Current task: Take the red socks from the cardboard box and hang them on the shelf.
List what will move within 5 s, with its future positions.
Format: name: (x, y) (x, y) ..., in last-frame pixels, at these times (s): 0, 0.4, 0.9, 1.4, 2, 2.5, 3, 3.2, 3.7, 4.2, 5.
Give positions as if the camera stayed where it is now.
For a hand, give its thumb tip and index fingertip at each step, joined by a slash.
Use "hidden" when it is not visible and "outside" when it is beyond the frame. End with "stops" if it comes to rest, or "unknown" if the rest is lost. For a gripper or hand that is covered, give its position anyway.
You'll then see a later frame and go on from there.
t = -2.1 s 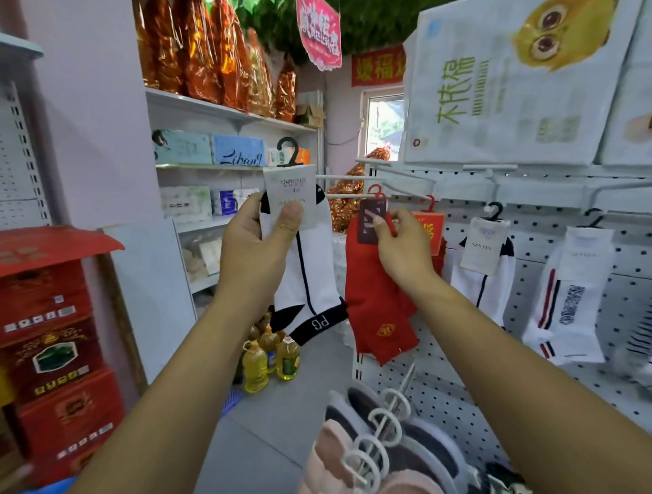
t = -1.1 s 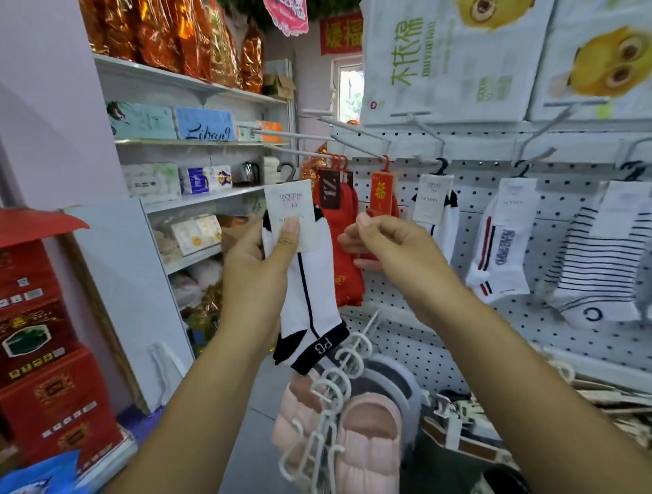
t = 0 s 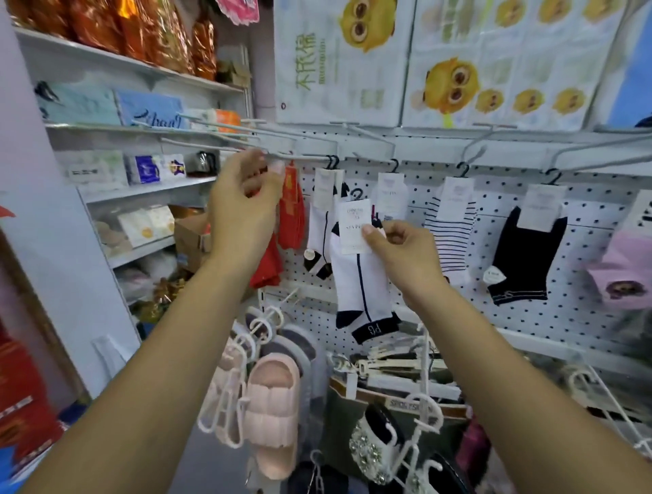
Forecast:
white socks with black trim: (362, 270) (327, 222) (315, 220) (307, 236) hidden hidden hidden hidden hidden hidden hidden
left hand: (279, 164)/(263, 153) (270, 154)/(274, 149) (274, 175)/(275, 158) (236, 347)/(232, 324) outside outside outside outside outside outside outside
right hand: (366, 224)/(369, 237) (332, 184)/(335, 191) (323, 199)/(341, 195) (288, 333)/(297, 309) outside outside outside outside outside outside outside

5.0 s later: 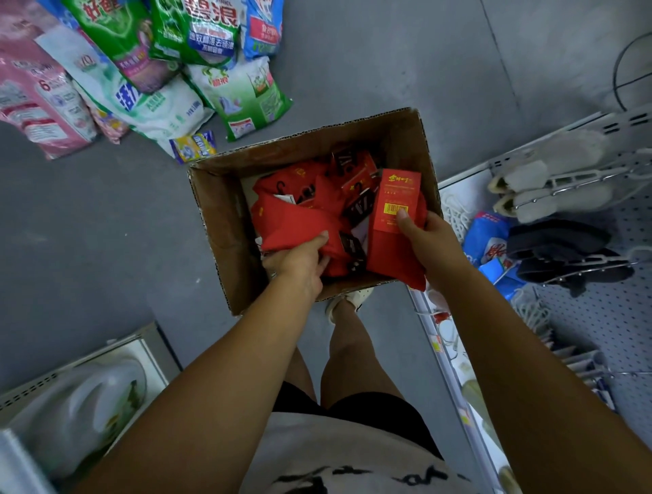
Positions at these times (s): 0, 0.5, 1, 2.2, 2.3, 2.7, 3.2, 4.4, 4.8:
red socks with red and gold label: (395, 227) (376, 234) (397, 242) (354, 276) (351, 276) (337, 256) (345, 254) (386, 263) (555, 459)
red socks with dark tag: (297, 229) (301, 236) (311, 267) (267, 272) (272, 278) (273, 277) (286, 262) (285, 258) (362, 357)
left hand: (331, 235)/(305, 238) (303, 236)/(253, 234) (336, 261)/(332, 254) (261, 240)/(263, 244) (272, 253)/(276, 258) (269, 253)/(274, 263) (286, 238)/(284, 248) (262, 209)/(279, 219) unknown
right hand: (401, 206)/(402, 209) (378, 225)/(370, 217) (400, 234)/(395, 226) (361, 264)/(354, 251) (357, 264)/(350, 252) (347, 245)/(333, 236) (353, 248)/(343, 236) (404, 265)/(388, 231) outside/(606, 389)

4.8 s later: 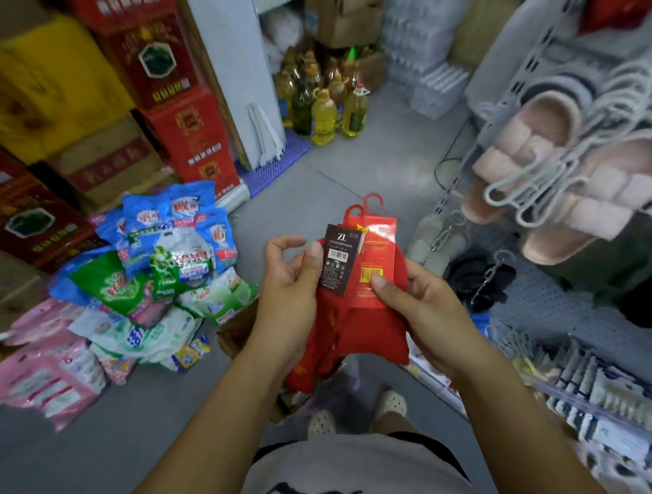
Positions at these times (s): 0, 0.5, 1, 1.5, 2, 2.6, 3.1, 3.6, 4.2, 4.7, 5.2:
red socks with red and gold label: (375, 290) (588, 409) outside outside outside outside outside outside stops
red socks with dark tag: (326, 311) (608, 378) outside hidden outside outside outside outside outside outside outside
left hand: (315, 241)/(307, 241) (591, 324)/(594, 318) outside unknown
right hand: (374, 281)/(365, 265) outside/(590, 329) outside unknown

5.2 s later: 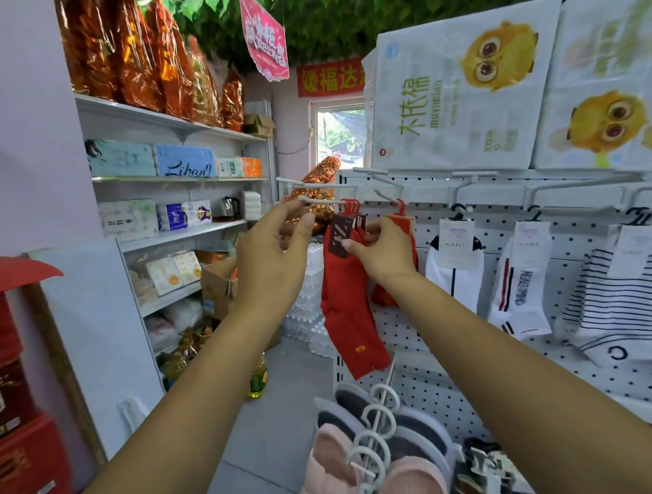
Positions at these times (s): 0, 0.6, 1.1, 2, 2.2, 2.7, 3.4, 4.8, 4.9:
red socks with dark tag: (347, 295) (387, 384) stops
left hand: (309, 214)/(308, 200) outside/(263, 483) unknown
right hand: (343, 242)/(364, 231) outside/(385, 436) outside outside outside outside outside outside outside

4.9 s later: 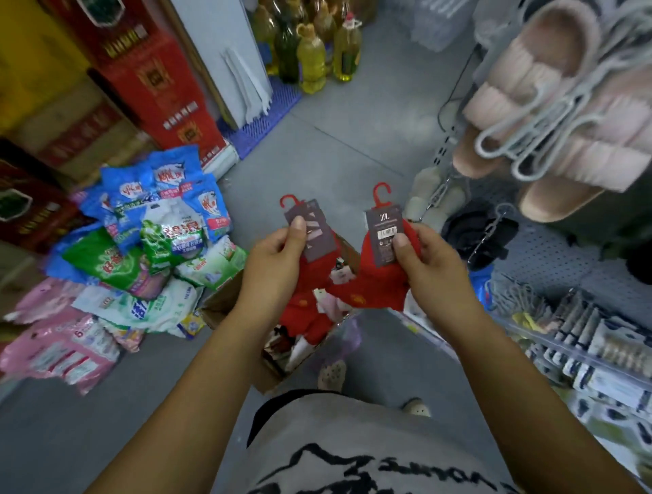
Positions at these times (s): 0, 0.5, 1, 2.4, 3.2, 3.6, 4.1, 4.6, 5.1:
red socks with dark tag: (383, 265) outside outside outside outside outside outside outside hidden
red socks with dark tag: (311, 273) (480, 257) (521, 185) outside outside outside outside outside outside
left hand: (302, 217)/(322, 240) outside outside unknown
right hand: (395, 235)/(386, 231) outside outside unknown

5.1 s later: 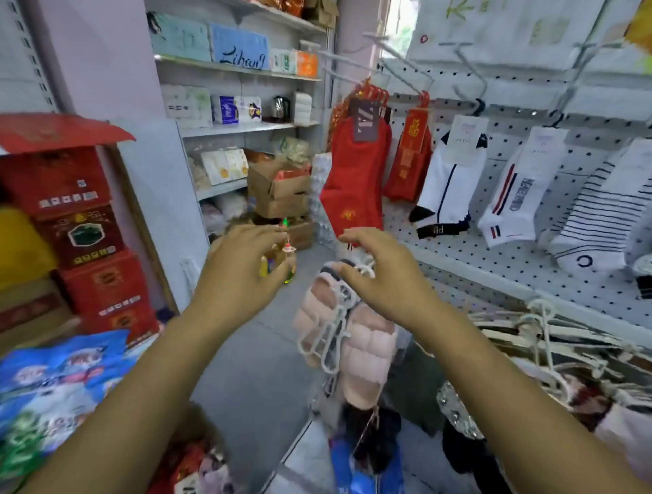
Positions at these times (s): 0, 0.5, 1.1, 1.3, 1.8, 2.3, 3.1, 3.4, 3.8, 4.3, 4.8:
left hand: (291, 262)/(284, 241) outside outside outside outside outside outside outside outside outside outside
right hand: (337, 264)/(338, 239) outside/(247, 488) outside outside outside (132, 493)/outside outside outside (155, 483)/(148, 491) outside outside

